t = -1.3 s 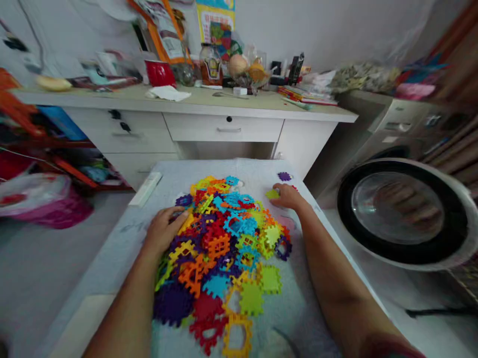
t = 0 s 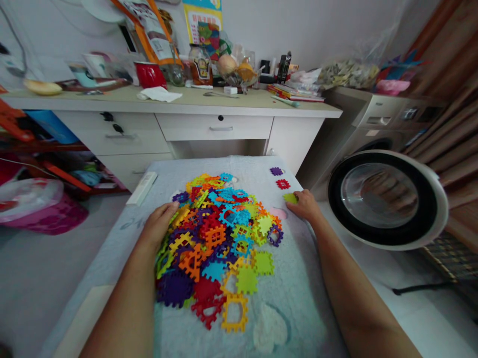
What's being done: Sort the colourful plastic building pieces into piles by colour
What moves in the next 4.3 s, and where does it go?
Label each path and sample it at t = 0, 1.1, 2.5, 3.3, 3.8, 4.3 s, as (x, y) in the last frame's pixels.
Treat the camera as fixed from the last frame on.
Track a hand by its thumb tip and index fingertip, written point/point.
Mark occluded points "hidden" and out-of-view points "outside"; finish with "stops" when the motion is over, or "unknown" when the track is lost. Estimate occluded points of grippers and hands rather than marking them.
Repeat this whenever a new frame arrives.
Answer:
lime green square tile: (260, 209) (260, 201) (292, 197) stops
left hand: (179, 204)/(181, 206) (183, 213)/(183, 205) stops
right hand: (288, 202)/(293, 197) (265, 198)/(266, 198) (287, 200)/(294, 194) (273, 203)/(272, 202) (263, 206)/(262, 195) (286, 236)/(283, 225)

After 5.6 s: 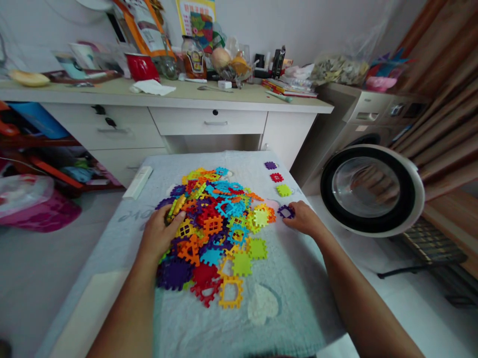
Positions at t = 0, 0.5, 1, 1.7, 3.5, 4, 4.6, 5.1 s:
purple frame tile: (286, 212) (277, 169) (270, 163) stops
lime green square tile: (260, 217) (260, 217) (260, 217) (260, 217) (286, 189) stops
orange frame tile: hidden hidden hidden hidden (262, 213) (262, 213) (261, 211) (279, 200)
right hand: (285, 218)/(287, 212) (275, 173)/(282, 168) (268, 166)/(274, 164) (266, 213)/(263, 195) (282, 193)/(291, 186) (281, 193)/(290, 186) (254, 222)/(255, 203) (279, 203)/(279, 208)

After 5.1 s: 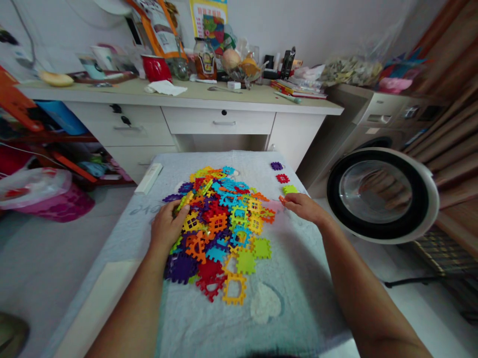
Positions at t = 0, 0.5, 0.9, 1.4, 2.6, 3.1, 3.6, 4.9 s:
orange frame tile: (285, 201) (298, 210) stops
light blue frame tile: hidden hidden (239, 213) (239, 213) (239, 213) (238, 206) (279, 207) (311, 232)
right hand: (285, 204)/(284, 209) (303, 207)/(299, 210) (294, 212)/(300, 207) (295, 212)/(302, 208) (245, 236)/(241, 222) (232, 208)/(230, 196) (277, 215)/(280, 202) (308, 234)/(315, 226)

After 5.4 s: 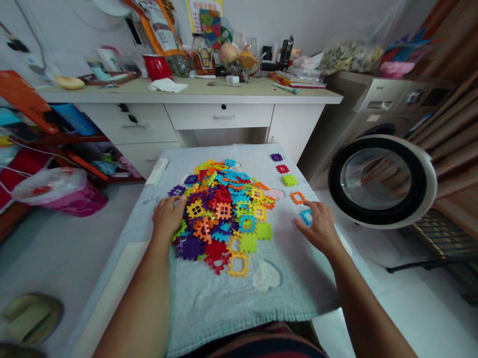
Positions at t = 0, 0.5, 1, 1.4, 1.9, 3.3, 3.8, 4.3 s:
light blue frame tile: (248, 225) (248, 225) (256, 216) (256, 220) (265, 214) (311, 216) stops
right hand: (295, 218)/(300, 205) (256, 224)/(253, 219) (262, 225)/(260, 220) (259, 229)/(257, 214) (265, 222)/(265, 208) (302, 212)/(309, 203) (246, 220)/(247, 203) (248, 219)/(249, 202)

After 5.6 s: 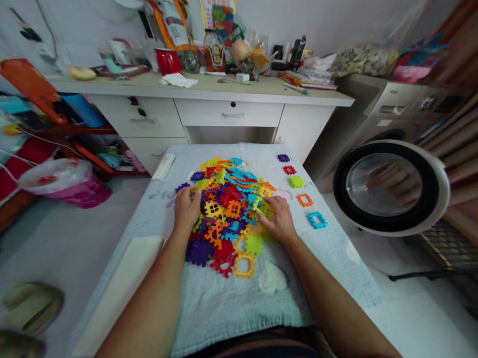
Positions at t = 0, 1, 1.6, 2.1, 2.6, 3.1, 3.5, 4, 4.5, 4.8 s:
lime green cut-out tile: (259, 202) (297, 181) stops
solid purple square tile: (199, 252) (199, 252) (203, 245) (213, 222) (243, 199) (246, 205) (248, 203) (254, 200) stops
solid lime green tile: hidden hidden hidden hidden hidden (177, 248) (177, 248) (173, 251) (177, 245) (185, 241)
left hand: (198, 191)/(198, 188) (205, 224)/(202, 206) (199, 255)/(204, 226) (213, 231)/(212, 211) (242, 206)/(240, 184) (194, 188)/(185, 183) (181, 205)/(183, 198) (175, 247)/(179, 236) (183, 238)/(182, 236) (190, 233)/(186, 234)
right hand: (258, 212)/(262, 201) (294, 179)/(305, 180) (286, 182)/(292, 177) (257, 209)/(258, 199) (260, 209)/(261, 194) (245, 218)/(243, 200) (252, 208)/(247, 200) (261, 202)/(255, 199) stops

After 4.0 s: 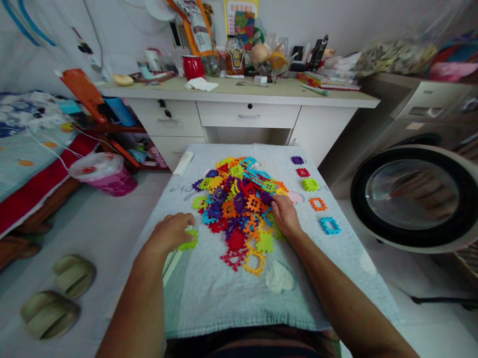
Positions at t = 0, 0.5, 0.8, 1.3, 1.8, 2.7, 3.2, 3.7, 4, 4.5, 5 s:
solid purple square tile: (266, 199) (266, 199) (266, 199) (266, 199) (271, 196) (281, 195) (293, 177) (300, 158) stops
solid lime green tile: (189, 240) (193, 234) (199, 232) (202, 232) (228, 185) (223, 190) stops
left hand: (190, 236)/(194, 228) (197, 229)/(197, 227) (204, 225)/(201, 225) (204, 223)/(203, 225) (221, 178)/(220, 176) (215, 183)/(211, 181) stops
right hand: (272, 202)/(266, 199) (272, 202)/(267, 199) (272, 203)/(267, 200) (271, 203)/(267, 200) (279, 199)/(275, 197) (279, 199)/(283, 195) (291, 182)/(296, 177) (301, 158)/(306, 157) (296, 158)/(302, 157) stops

